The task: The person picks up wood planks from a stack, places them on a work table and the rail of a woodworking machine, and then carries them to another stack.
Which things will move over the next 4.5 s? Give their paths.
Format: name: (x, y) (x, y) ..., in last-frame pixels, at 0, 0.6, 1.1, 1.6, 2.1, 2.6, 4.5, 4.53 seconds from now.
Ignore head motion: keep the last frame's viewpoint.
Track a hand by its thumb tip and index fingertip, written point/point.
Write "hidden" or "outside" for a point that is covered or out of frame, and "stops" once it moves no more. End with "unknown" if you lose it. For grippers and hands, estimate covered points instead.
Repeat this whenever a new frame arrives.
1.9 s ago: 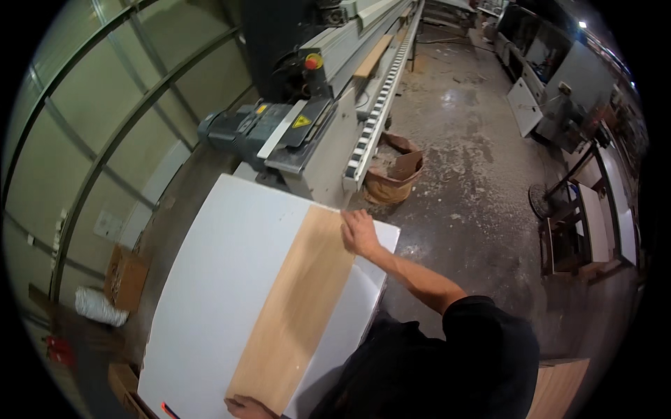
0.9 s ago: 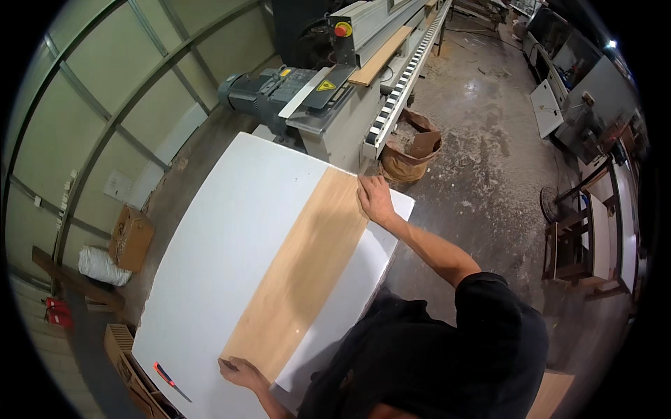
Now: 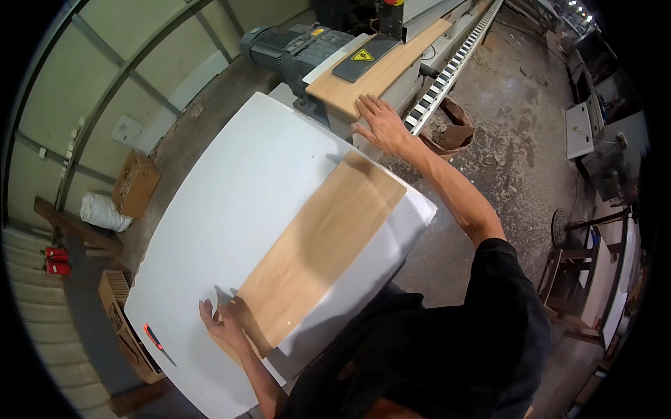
light wood plank: (386, 69) (339, 103) (315, 124) (287, 213) (300, 265) (301, 266) (318, 255) (318, 255)
light wood plank: hidden hidden hidden hidden (467, 19) (467, 19) (414, 49) (411, 50)
left hand: (218, 306)/(201, 302) (274, 175)/(269, 177) (250, 199)/(246, 199) (211, 324)/(215, 323) (231, 350)/(211, 350) (258, 360)/(232, 353) (237, 352)/(227, 344) (239, 350)/(229, 341)
right hand: (356, 126)/(362, 101) (389, 85)/(397, 68) (398, 65)/(406, 55) (364, 124)/(376, 121) (386, 180)/(389, 165) (398, 203)/(392, 164) (379, 100)/(384, 82) (379, 98)/(383, 80)

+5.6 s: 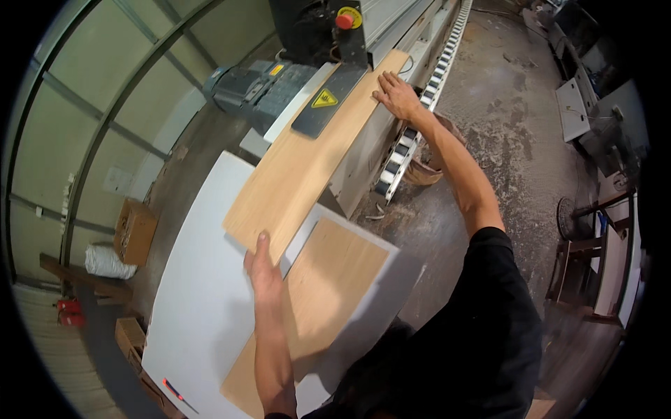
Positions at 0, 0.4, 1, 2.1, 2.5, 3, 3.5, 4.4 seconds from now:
light wood plank: (309, 152) (276, 192) (264, 364) outside outside outside (268, 414) outside
left hand: (262, 236)/(262, 234) (241, 282)/(238, 278) (235, 395)/(234, 394) (258, 414)/(247, 404) outside outside outside outside
right hand: (373, 94)/(381, 76) (380, 78)/(391, 81) (359, 220)/(372, 210) (446, 266)/(442, 254) (393, 223)/(366, 206) (398, 238)/(360, 236) (372, 204)/(357, 195) (234, 408)/(240, 404)

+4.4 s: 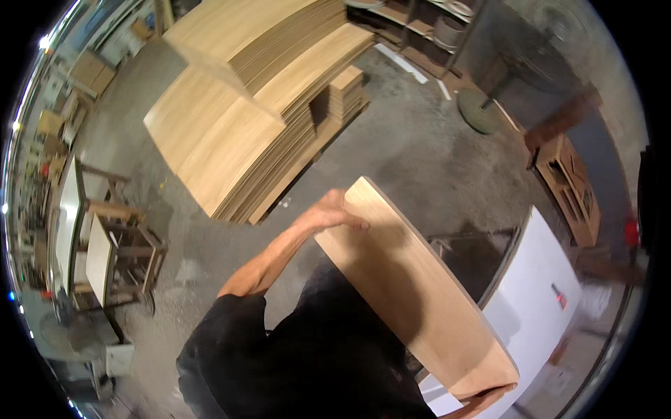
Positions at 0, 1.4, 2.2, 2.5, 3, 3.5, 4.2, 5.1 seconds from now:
light wood plank: (414, 293) (327, 66) (314, 54) (304, 59) (303, 66) (305, 65) (313, 73) (311, 74)
left hand: (363, 227)/(364, 207) (267, 124)/(261, 137) (264, 116)/(265, 127) (270, 106)/(264, 124) (275, 107)/(268, 128) (274, 105)/(268, 123) (293, 92)/(294, 109) (291, 99)/(297, 122)
right hand: (510, 330)/(504, 316) (391, 40)/(392, 54) (359, 37)/(367, 41) (364, 33)/(368, 41) (362, 29)/(365, 38) (361, 28)/(365, 37) (355, 22)/(356, 33) (378, 34)/(383, 37)

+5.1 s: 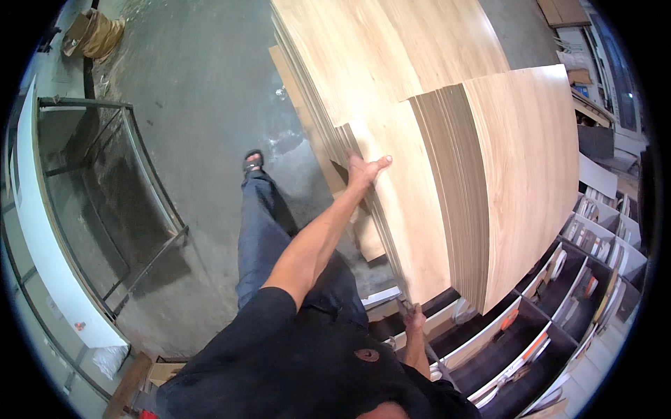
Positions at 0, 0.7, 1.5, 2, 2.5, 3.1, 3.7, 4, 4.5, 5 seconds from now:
light wood plank: (404, 204) (385, 184) hidden hidden hidden hidden hidden hidden hidden hidden
pair of light wood planks: hidden hidden hidden hidden hidden (23, 147) (28, 178) (40, 177) (52, 179) (53, 185)
left hand: (387, 160)/(357, 150) (124, 184)/(124, 182) (30, 212)/(36, 214) (18, 193)/(25, 185) (24, 193)/(28, 191) (37, 222)/(46, 219) (42, 248)/(46, 261) (54, 236)/(52, 248) (59, 227)/(52, 241) (67, 265)/(77, 279)
right hand: (419, 304)/(413, 307) (267, 155)/(266, 166) (85, 63)/(91, 65) (29, 108)/(34, 111) unknown

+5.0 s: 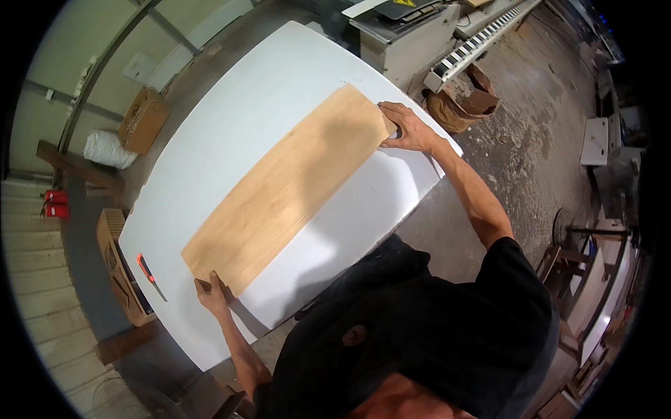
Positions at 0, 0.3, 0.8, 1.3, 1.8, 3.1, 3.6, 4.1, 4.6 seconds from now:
light wood plank: (477, 3) (477, 3) (477, 3) (477, 3) (477, 3) (337, 85) (290, 193) (279, 203) (288, 196)
left hand: (213, 274)/(201, 274) (242, 303)/(220, 295) (240, 307)/(210, 295) (239, 307)/(211, 293) (230, 305)/(207, 291) (226, 202)/(225, 200) (209, 298)/(204, 302) (246, 302)/(221, 296) (236, 304)/(223, 297)
right hand: (386, 146)/(383, 108) (385, 143)/(378, 106) (391, 136)/(385, 113) (340, 208)/(325, 175) (386, 89)/(390, 79) (408, 34)/(406, 39) (386, 120)/(391, 119) (392, 133)/(392, 108) (384, 140)/(377, 121)

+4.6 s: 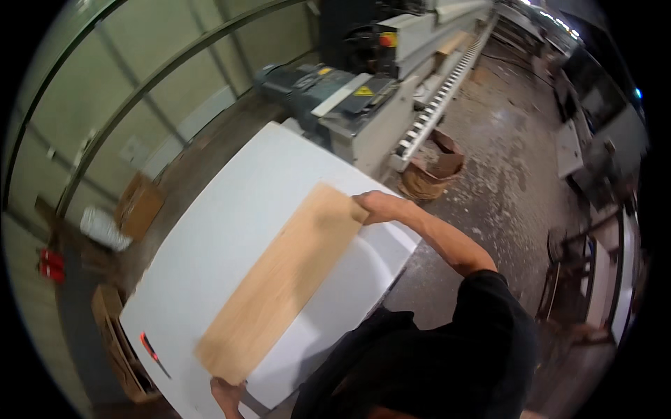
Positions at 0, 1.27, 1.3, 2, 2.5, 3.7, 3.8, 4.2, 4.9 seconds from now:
light wood plank: (452, 43) (452, 43) (452, 43) (452, 43) (385, 88) (383, 86) (383, 89) (332, 164) (287, 271)
left hand: (240, 379)/(227, 372) (241, 379)/(221, 373) (240, 378)/(221, 372) (211, 384)/(197, 376) (227, 341)/(212, 332) (276, 199)/(273, 202) (270, 211)/(265, 214) (231, 299)/(225, 299) (216, 367)/(202, 372)
right hand: (363, 222)/(355, 207) (364, 221)/(355, 204) (363, 220)/(355, 203) (380, 147)/(386, 126) (384, 123)/(389, 106) (387, 113)/(394, 99) (392, 109)/(400, 96) (371, 120)/(377, 127) (345, 206)/(349, 202)

